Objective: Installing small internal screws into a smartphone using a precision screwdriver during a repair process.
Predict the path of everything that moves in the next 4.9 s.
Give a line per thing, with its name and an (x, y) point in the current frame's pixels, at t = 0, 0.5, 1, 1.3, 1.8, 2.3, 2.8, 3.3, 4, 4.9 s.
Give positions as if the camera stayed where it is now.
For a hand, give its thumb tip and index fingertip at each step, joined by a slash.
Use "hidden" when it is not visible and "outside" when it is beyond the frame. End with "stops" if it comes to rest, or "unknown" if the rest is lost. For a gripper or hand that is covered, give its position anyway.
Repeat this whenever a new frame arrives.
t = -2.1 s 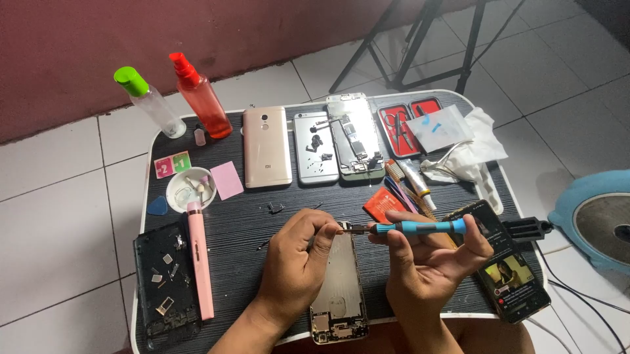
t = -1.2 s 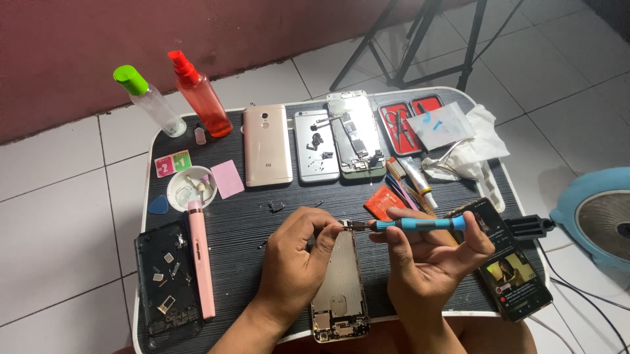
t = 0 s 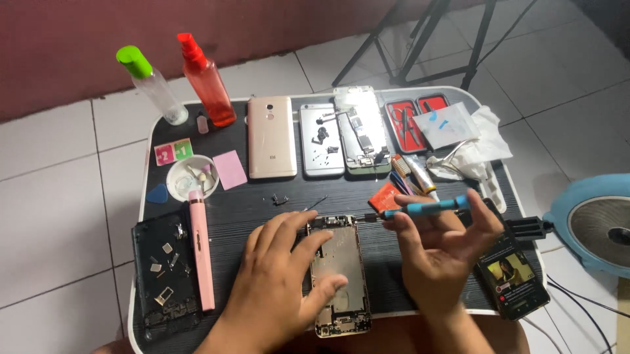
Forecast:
blue precision screwdriver: (417, 209) (366, 203) (356, 203) (355, 202) (348, 206) hidden hidden hidden (353, 188) (383, 239)
left hand: (342, 278)/(328, 234) (348, 299)/(329, 238) (347, 298)/(327, 236) (347, 298)/(327, 236) (348, 298)/(328, 236) (346, 299)/(326, 239) (344, 300)/(323, 241) (348, 299)/(325, 239) (348, 299)/(326, 243) (339, 289)/(316, 238)
right hand: (402, 221)/(461, 199) (364, 213)/(401, 189) (358, 212)/(394, 192) (358, 214)/(393, 192) (356, 218)/(381, 205) (340, 208)/(375, 196) (338, 206)/(373, 195) (343, 215)/(376, 200) (372, 194)/(368, 183) (386, 255)/(397, 243)

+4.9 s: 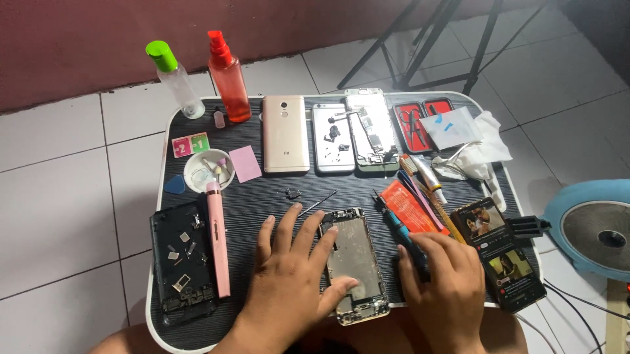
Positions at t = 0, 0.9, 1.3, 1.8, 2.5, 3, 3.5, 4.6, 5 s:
small metal bracket: hidden hidden hidden hidden (362, 241) (354, 243) hidden (338, 226) (338, 225)
left hand: (357, 280)/(333, 232) (306, 232)/(299, 213) (307, 232)/(298, 212) (309, 232)/(297, 206) (346, 245)/(345, 238) (349, 246)/(347, 242) (351, 258)/(349, 264) (325, 261)/(329, 234) (326, 262)/(333, 228)
right hand: (401, 249)/(412, 238) (339, 147)/(338, 138) (329, 129)/(334, 140) (339, 136)/(342, 135) (372, 241)/(371, 232) (361, 252)/(360, 241) (355, 267)/(358, 255) (344, 237)/(347, 223) (344, 236)/(346, 224)

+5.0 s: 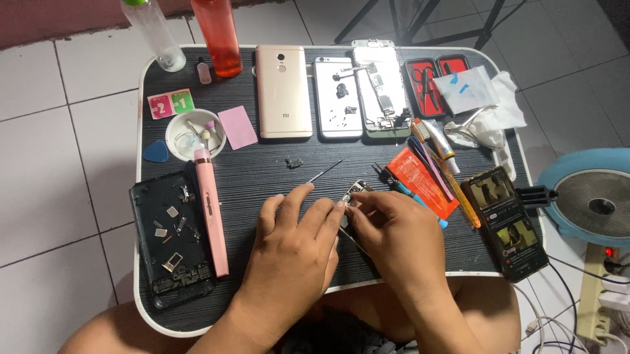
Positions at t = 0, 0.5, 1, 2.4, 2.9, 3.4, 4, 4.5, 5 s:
blue precision screwdriver: (413, 198) (413, 198) (413, 198) (473, 168) (495, 158) (506, 167) (491, 170) (486, 168) (488, 165)
open gold phone chassis: (366, 233) (369, 234) (369, 233) (387, 228) stops
small metal bracket: (348, 200) (348, 200) (351, 197) (355, 186) stops
left hand: (335, 239)/(343, 203) (335, 238)/(340, 209) (339, 239)/(340, 207) (349, 142)/(349, 119) (351, 129)/(358, 117) (410, 168)/(400, 165) (404, 169)/(394, 167) stops
right hand: (352, 210)/(354, 198) (354, 207)/(354, 196) (355, 210)/(360, 194) (466, 177)/(469, 163) (466, 169)/(493, 150) (468, 172)/(579, 173) (448, 175)/(559, 168) (442, 177)/(553, 166) (447, 175)/(551, 161)

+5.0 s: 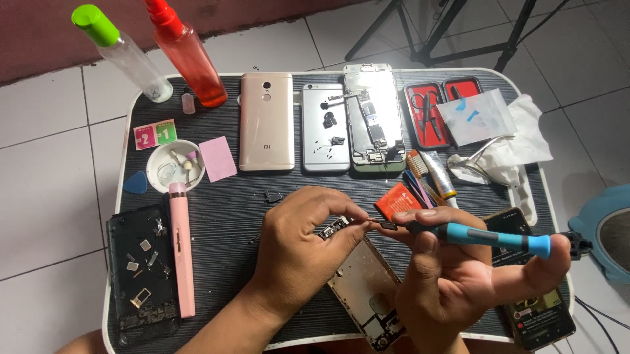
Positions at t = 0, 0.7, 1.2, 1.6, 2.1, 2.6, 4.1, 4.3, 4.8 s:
blue precision screwdriver: (465, 234) (461, 228) (397, 222) (378, 219) (370, 220) (354, 222) hidden hidden (329, 219)
open gold phone chassis: (364, 279) (358, 283) (357, 283) (355, 281) (350, 281) (352, 280) (352, 284) stops
left hand: (371, 220)/(361, 217) (357, 294)/(326, 248) (359, 294)/(337, 234) (353, 294)/(333, 234) (351, 291)/(333, 238) (348, 288)/(334, 238) (350, 297)/(325, 239) (351, 295)/(328, 237) (351, 295)/(329, 235)
right hand: (429, 230)/(544, 240) (440, 229)/(524, 219) (381, 229)/(443, 212) (365, 227)/(417, 207) (362, 228)/(409, 209) (358, 230)/(393, 221) (340, 218)/(395, 221) (344, 228)/(383, 215) (343, 223)/(364, 206)

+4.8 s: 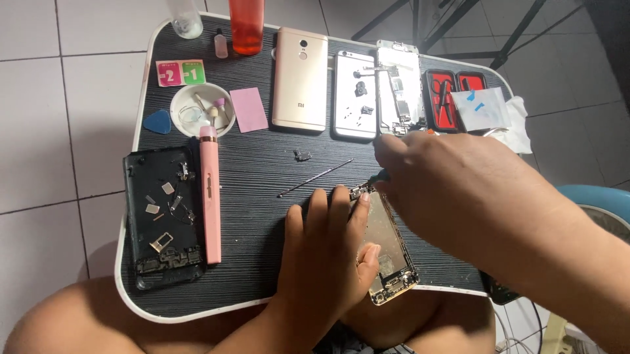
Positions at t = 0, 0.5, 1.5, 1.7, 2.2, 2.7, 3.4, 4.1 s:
blue precision screwdriver: (379, 177) (509, 190) (476, 201) (477, 202) (485, 200) (516, 202) (555, 261) (558, 265)
open gold phone chassis: (381, 242) (389, 242) (411, 241) stops
left hand: (372, 253)/(363, 197) (387, 220)/(362, 173) (365, 152)/(368, 126) (366, 152)/(369, 127) (367, 151)/(372, 129) (419, 205)/(419, 208) (433, 231)/(429, 231) (429, 228)/(427, 231)
right hand: (386, 183)/(407, 170) (514, 201)/(513, 187) (477, 207)/(475, 189) (479, 207)/(477, 190) (489, 206)/(484, 191) (494, 208)/(599, 199) (531, 258)/(516, 245) (531, 256)/(513, 243)

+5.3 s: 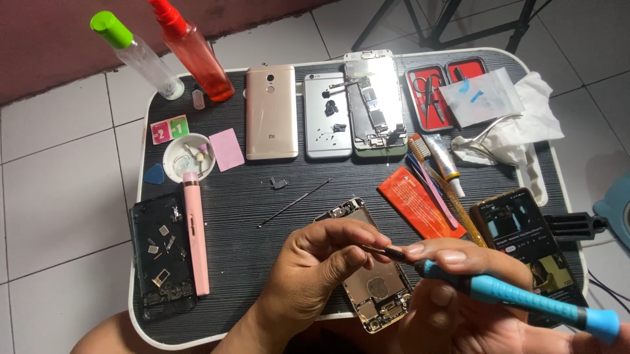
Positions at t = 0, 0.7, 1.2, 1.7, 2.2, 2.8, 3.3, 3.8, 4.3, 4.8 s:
blue precision screwdriver: (489, 288) (427, 216) (353, 197) (343, 201) (331, 198) (344, 191) (332, 195) (321, 199) (338, 193) (375, 235)
open gold phone chassis: (366, 265) (354, 265) (349, 264) (346, 265) (348, 264) (343, 266) (344, 268) (344, 268) (349, 267) (348, 264)
left hand: (364, 254)/(371, 244) (353, 303)/(327, 239) (350, 282)/(333, 219) (348, 281)/(329, 220) (348, 282)/(326, 218) (346, 284)/(317, 218) (346, 286)/(321, 221) (347, 285)/(319, 222) (350, 285)/(326, 225) (351, 272)/(323, 213)
right hand: (447, 275)/(452, 270) (405, 223)/(498, 204) (346, 207)/(377, 188) (338, 209)/(363, 192) (342, 206)/(353, 188) (343, 204)/(355, 182) (327, 204)/(369, 206) (323, 205)/(353, 197) (334, 191)/(379, 194) (380, 246)/(358, 219)

